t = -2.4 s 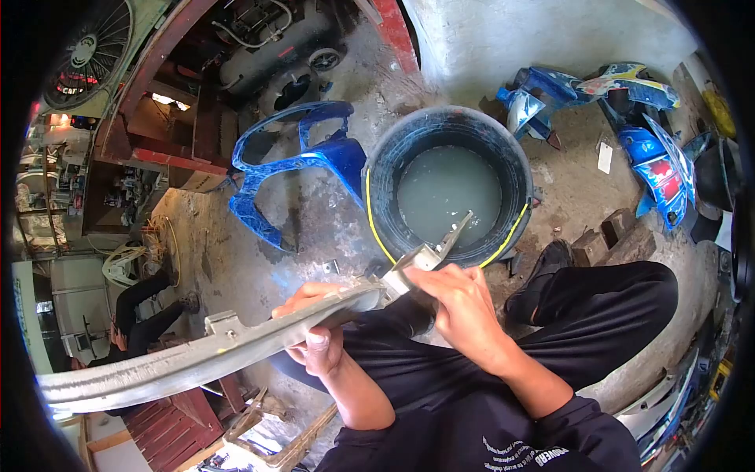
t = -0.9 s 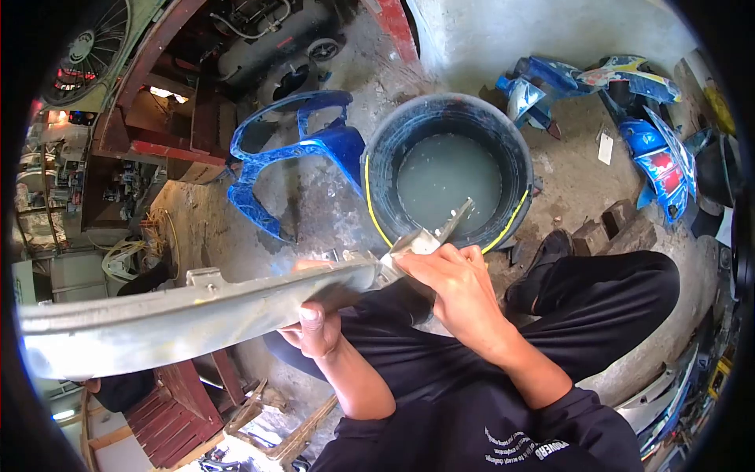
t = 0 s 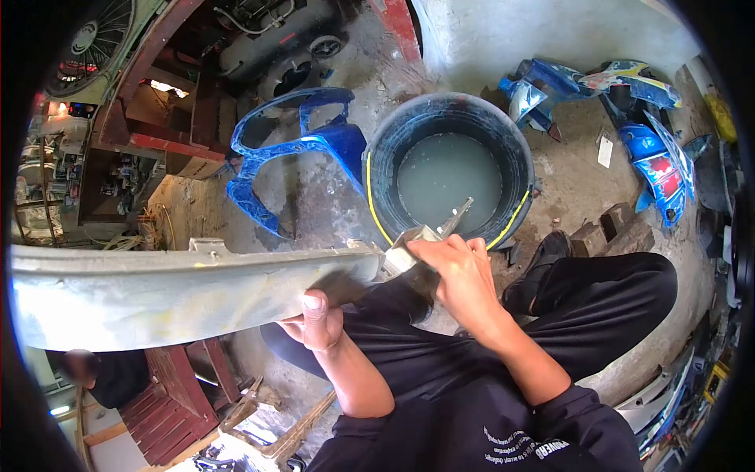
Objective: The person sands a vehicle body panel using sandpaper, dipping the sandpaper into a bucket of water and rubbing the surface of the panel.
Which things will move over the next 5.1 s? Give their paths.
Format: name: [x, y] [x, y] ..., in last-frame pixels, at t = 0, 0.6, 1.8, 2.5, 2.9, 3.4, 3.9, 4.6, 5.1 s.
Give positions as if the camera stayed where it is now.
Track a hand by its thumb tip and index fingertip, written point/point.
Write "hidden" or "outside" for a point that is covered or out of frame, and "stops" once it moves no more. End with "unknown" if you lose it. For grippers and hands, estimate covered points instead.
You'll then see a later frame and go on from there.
long grey and yellow body panel: [248, 290] [246, 291] [247, 299] [239, 283] [239, 281] [237, 284] [234, 282] [236, 287] [236, 290]
brown sandpaper piece: hidden hidden [410, 257] [449, 247] [423, 269] [428, 238] [426, 238] [422, 238] [410, 239]
right hand: [440, 273]/[413, 247] [442, 273]/[414, 246] [436, 282]/[409, 255] [416, 282]/[396, 252] [446, 293]/[417, 262] [445, 274]/[422, 243] [438, 286]/[419, 247] [442, 269]/[417, 243] [441, 269]/[413, 246]

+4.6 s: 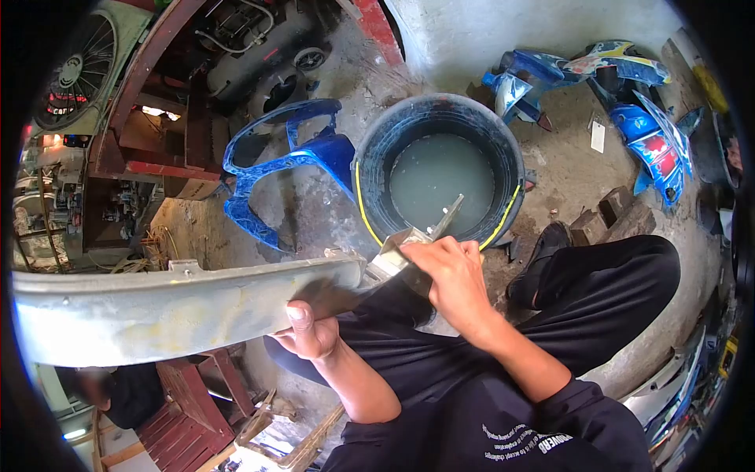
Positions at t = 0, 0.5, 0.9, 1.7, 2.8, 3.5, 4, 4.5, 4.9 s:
long grey and yellow body panel: [231, 306] [231, 308] [233, 309] [233, 324] [246, 321] [251, 322] [248, 316] [249, 316] [247, 307]
left hand: [287, 309]/[260, 277] [286, 312]/[256, 282] [296, 315]/[263, 279] [297, 324]/[268, 283] [311, 316]/[273, 277] [317, 320]/[276, 282] [305, 314]/[264, 284] [303, 315]/[263, 283] [299, 310]/[266, 280]

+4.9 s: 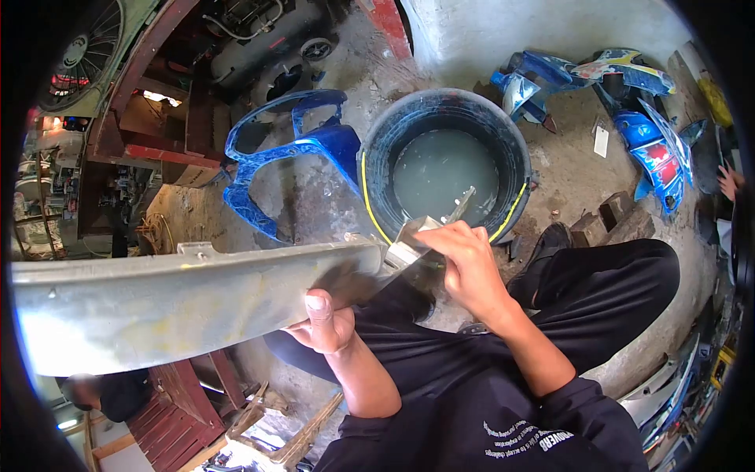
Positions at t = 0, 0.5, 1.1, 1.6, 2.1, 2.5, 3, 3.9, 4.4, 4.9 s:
long grey and yellow body panel: [250, 295] [247, 290] [248, 298] [240, 294] [238, 296] [240, 296] [238, 293] [236, 283] [233, 279] [232, 271]
brown sandpaper piece: hidden hidden [412, 245] [418, 247] [425, 249] [430, 236] [427, 228] [420, 238] [416, 243] [409, 253]
left hand: [306, 299]/[272, 267] [305, 298]/[270, 264] [304, 301]/[264, 269] [303, 304]/[264, 269] [309, 302]/[263, 269] [305, 303]/[266, 271] [304, 301]/[270, 268] [294, 292]/[261, 255] [296, 283]/[263, 251] [286, 276]/[259, 243]
right hand: [448, 265]/[415, 246] [450, 263]/[415, 244] [448, 267]/[414, 247] [454, 254]/[437, 234] [451, 270]/[427, 247] [452, 263]/[428, 234] [454, 260]/[427, 233] [441, 283]/[416, 241] [438, 278]/[420, 233] [426, 286]/[414, 228]

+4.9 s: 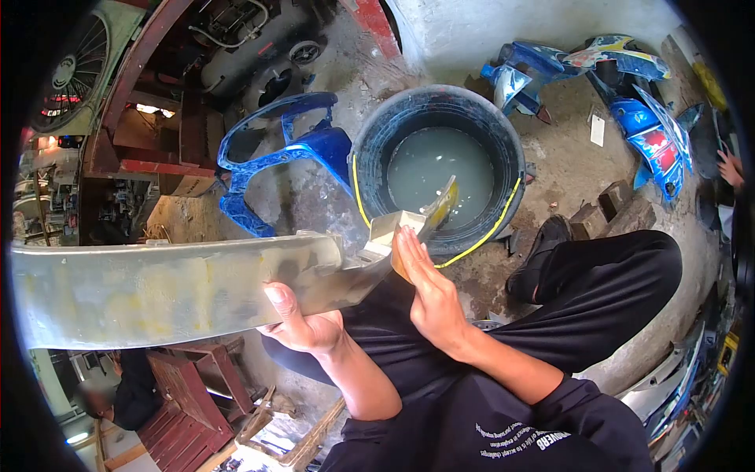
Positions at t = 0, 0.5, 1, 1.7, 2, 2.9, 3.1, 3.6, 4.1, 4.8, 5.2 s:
long grey and yellow body panel: [222, 287] [229, 261] [233, 263] [224, 291] [216, 300] [217, 306] [217, 306] [215, 307] [213, 295] [211, 301] [204, 306]
brown sandpaper piece: [400, 257] [401, 241] [418, 215] [401, 227] [400, 247] [409, 197] [406, 243] [407, 199] [397, 245] [405, 206] [400, 233]
left hand: [274, 289]/[247, 257] [305, 273]/[265, 241] [350, 251]/[342, 226] [320, 273]/[312, 251] [303, 283]/[298, 259] [306, 287]/[306, 263] [302, 283]/[301, 258] [299, 285]/[300, 260] [289, 282]/[291, 258] [288, 284]/[292, 261] [279, 284]/[282, 260]
right hand: [420, 288]/[403, 232] [425, 268]/[404, 217] [431, 244]/[421, 197] [427, 258]/[402, 201] [426, 267]/[390, 219] [434, 234]/[409, 167] [428, 263]/[391, 211] [429, 236]/[400, 172] [419, 271]/[384, 216] [426, 238]/[385, 178] [415, 260]/[375, 203]

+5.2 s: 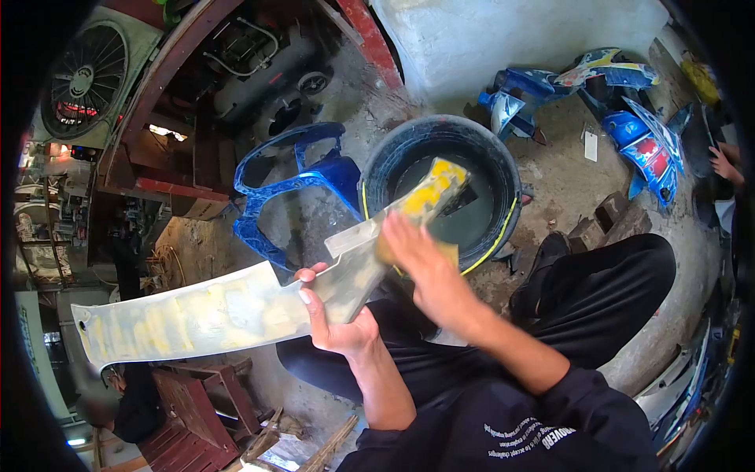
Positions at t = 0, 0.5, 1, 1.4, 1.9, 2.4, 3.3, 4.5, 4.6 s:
long grey and yellow body panel: [229, 312] [230, 313] [234, 309] [235, 302] [238, 295] [242, 287] [251, 274] [254, 255] [257, 257]
brown sandpaper piece: [408, 249] [402, 261] [394, 224] [399, 250] [437, 216] [389, 262] [383, 281] [324, 273] [339, 279]
left hand: [300, 294]/[303, 273] [298, 292]/[303, 272] [306, 289]/[308, 267] [305, 283]/[308, 262] [306, 279]/[311, 258] [309, 277]/[313, 255] [277, 328]/[292, 253] [282, 311]/[316, 235] [283, 310]/[311, 237]
right hand: [421, 274]/[386, 222] [419, 287]/[387, 236] [420, 253]/[383, 198] [418, 274]/[385, 222] [455, 251]/[430, 206] [405, 275]/[383, 260] [402, 298]/[381, 281] [346, 295]/[323, 278] [360, 303]/[338, 286]

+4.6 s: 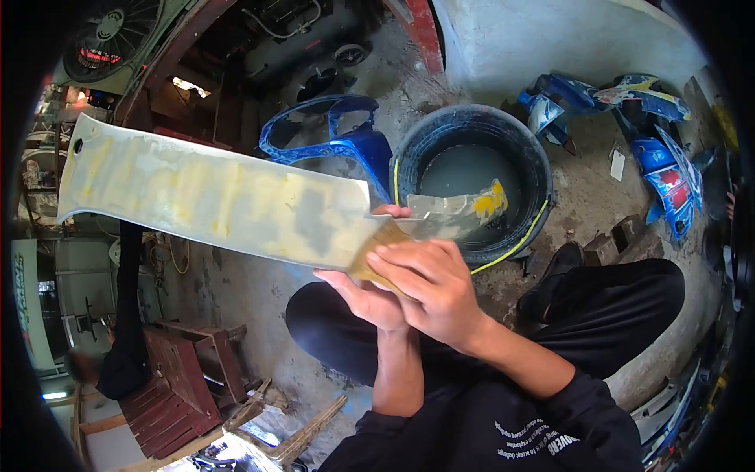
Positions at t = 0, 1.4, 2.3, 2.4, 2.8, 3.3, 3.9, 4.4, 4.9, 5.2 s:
long grey and yellow body panel: [288, 216] [286, 203] [299, 193] [301, 190] [283, 226] [265, 249] [256, 256] [260, 273] stops
brown sandpaper piece: [377, 251] [354, 233] [395, 253] [366, 226] [446, 249] [464, 209] [411, 252] [440, 212] [437, 207] [455, 194]
left hand: [308, 278]/[350, 203] [308, 270]/[355, 201] [321, 267]/[367, 200] [321, 271]/[372, 201] [290, 290]/[320, 212] [283, 290]/[303, 231] [294, 270]/[305, 231] [301, 264]/[315, 237] [305, 263]/[318, 238] [309, 262]/[324, 235]
right hand: [394, 280]/[376, 259] [370, 277]/[350, 238] [410, 272]/[389, 248] [383, 259]/[361, 233] [451, 265]/[434, 249] [458, 235]/[454, 211] [417, 280]/[400, 260] [439, 238]/[434, 210] [438, 234]/[433, 207] [447, 222]/[444, 196]

